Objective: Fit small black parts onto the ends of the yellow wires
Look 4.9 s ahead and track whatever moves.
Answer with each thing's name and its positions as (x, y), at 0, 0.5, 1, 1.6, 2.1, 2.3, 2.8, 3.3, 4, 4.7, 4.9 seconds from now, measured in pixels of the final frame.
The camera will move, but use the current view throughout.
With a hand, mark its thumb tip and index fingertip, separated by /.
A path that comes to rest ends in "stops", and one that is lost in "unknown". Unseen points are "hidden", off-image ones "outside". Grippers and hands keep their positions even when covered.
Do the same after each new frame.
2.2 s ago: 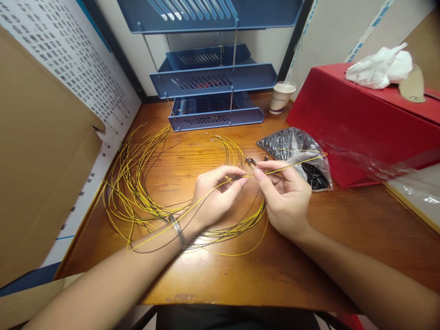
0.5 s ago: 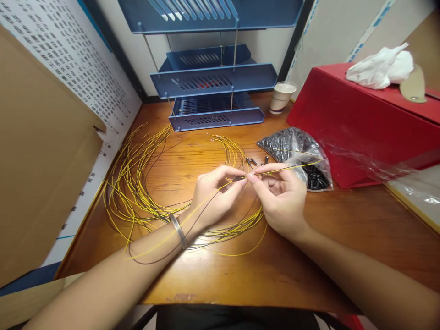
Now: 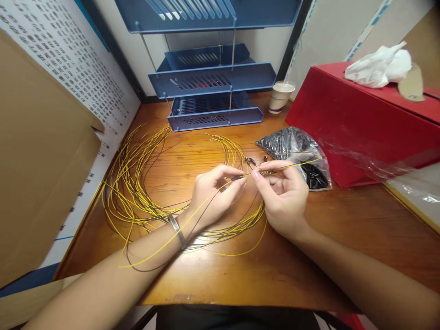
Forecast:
yellow and black wire pair: (201, 206) (201, 214) (201, 209) (200, 211) (203, 213) (201, 211) (187, 198) (181, 200) (180, 200) (185, 210) (188, 218)
right hand: (254, 175)/(260, 172) (247, 178)/(253, 175) (252, 174)/(258, 173) (257, 172)/(262, 170) (248, 176)/(253, 177) (247, 178)/(250, 176) (257, 170)/(262, 167) (253, 172)/(258, 170) (254, 173)/(259, 171) (250, 176)/(261, 166) (246, 179)/(257, 166)

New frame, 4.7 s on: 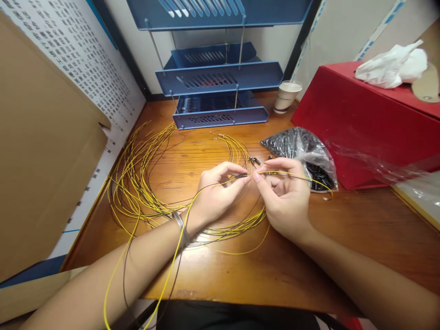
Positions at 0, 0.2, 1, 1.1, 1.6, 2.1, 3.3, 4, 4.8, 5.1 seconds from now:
yellow and black wire pair: (190, 207) (192, 215) (201, 220) (199, 220) (201, 222) (208, 222) (217, 221) (216, 221) (219, 223) (219, 223)
right hand: (255, 175)/(267, 166) (251, 178)/(263, 165) (252, 177)/(256, 172) (257, 173)/(260, 172) (252, 176)/(254, 177) (252, 174)/(251, 176) (256, 174)/(258, 175) (254, 173)/(256, 175) (247, 176)/(250, 178) (259, 169)/(261, 174)

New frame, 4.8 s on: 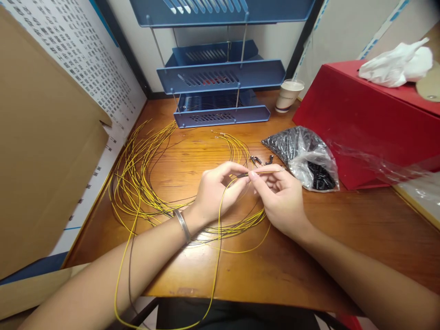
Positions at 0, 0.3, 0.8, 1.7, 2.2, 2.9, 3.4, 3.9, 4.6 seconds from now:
yellow and black wire pair: (220, 222) (220, 222) (219, 222) (219, 224) (220, 224) (221, 224) (221, 224) (226, 230) (236, 235)
right hand: (248, 175)/(251, 177) (261, 168)/(262, 173) (258, 171)/(260, 173) (256, 172)/(258, 174) (256, 173)/(257, 172) (258, 172)/(258, 174) (255, 171)/(258, 176) (250, 176)/(253, 179) (253, 173)/(254, 177)

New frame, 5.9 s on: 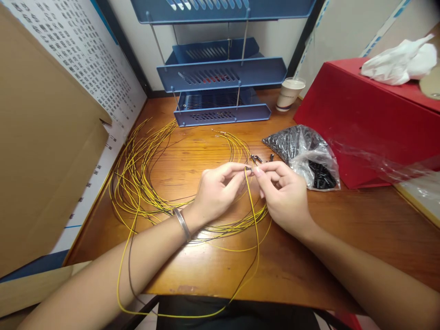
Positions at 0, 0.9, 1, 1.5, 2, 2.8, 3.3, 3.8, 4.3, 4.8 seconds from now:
yellow and black wire pair: (258, 247) (260, 248) (259, 248) (257, 258) (252, 258) (254, 264) stops

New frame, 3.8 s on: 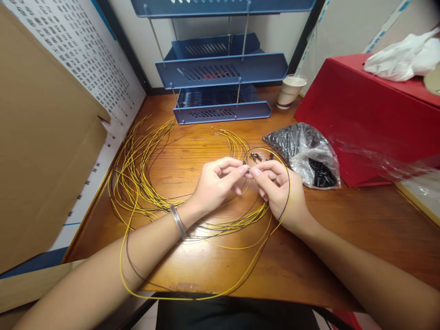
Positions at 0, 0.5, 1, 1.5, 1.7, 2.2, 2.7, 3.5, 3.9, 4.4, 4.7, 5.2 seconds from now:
yellow and black wire pair: (253, 262) (252, 262) (252, 263) (252, 259) (252, 262) (181, 191) (178, 171) (221, 192) (225, 202) (226, 222) (228, 222) (233, 224)
small black connector: (245, 165) (245, 165) (245, 165) (251, 167) (254, 165) (279, 149) (301, 140) (308, 194) (272, 158) (269, 162) (271, 162) (274, 164)
left hand: (252, 170)/(247, 173) (252, 170)/(247, 173) (252, 169)/(246, 171) (254, 167)/(248, 170) (254, 167)/(252, 170) (201, 133)/(227, 157) (205, 136)/(225, 164) (116, 88)/(147, 127) (151, 136)/(141, 150) (139, 139)/(126, 151) (198, 161)/(187, 162) (234, 215)/(227, 214)
right hand: (251, 170)/(252, 174) (251, 170)/(253, 175) (250, 168)/(252, 172) (247, 171)/(249, 173) (250, 169)/(250, 171) (282, 147)/(284, 152) (297, 136)/(294, 146) (306, 191)/(300, 203) (273, 162)/(271, 159) (274, 164)/(271, 153) (271, 167)/(268, 153) (277, 170)/(274, 162)

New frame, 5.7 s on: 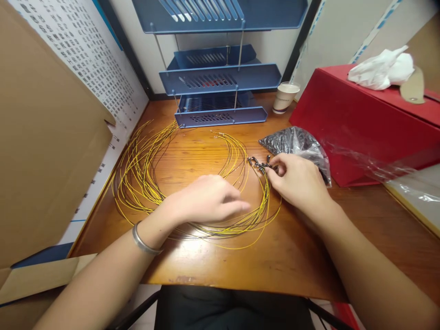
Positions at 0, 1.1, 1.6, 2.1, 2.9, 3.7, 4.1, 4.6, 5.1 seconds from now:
yellow and black wire pair: hidden (244, 161) (245, 160) (245, 151) (244, 167) (248, 153) (249, 162) (256, 181) (240, 172)
left hand: (247, 206)/(231, 214) (220, 136)/(219, 135) (221, 130)/(220, 131) (231, 139)/(228, 141) (245, 164)/(243, 164) (228, 143)/(195, 117) (262, 206)/(245, 204) (253, 199)/(242, 202) (241, 177)/(226, 185)
right hand: (269, 170)/(270, 168) (259, 174)/(259, 168) (258, 172)/(260, 166) (261, 159)/(265, 147) (253, 171)/(247, 166) (256, 157)/(251, 157) (265, 150)/(257, 153) (267, 150)/(246, 155) (270, 153)/(231, 157)

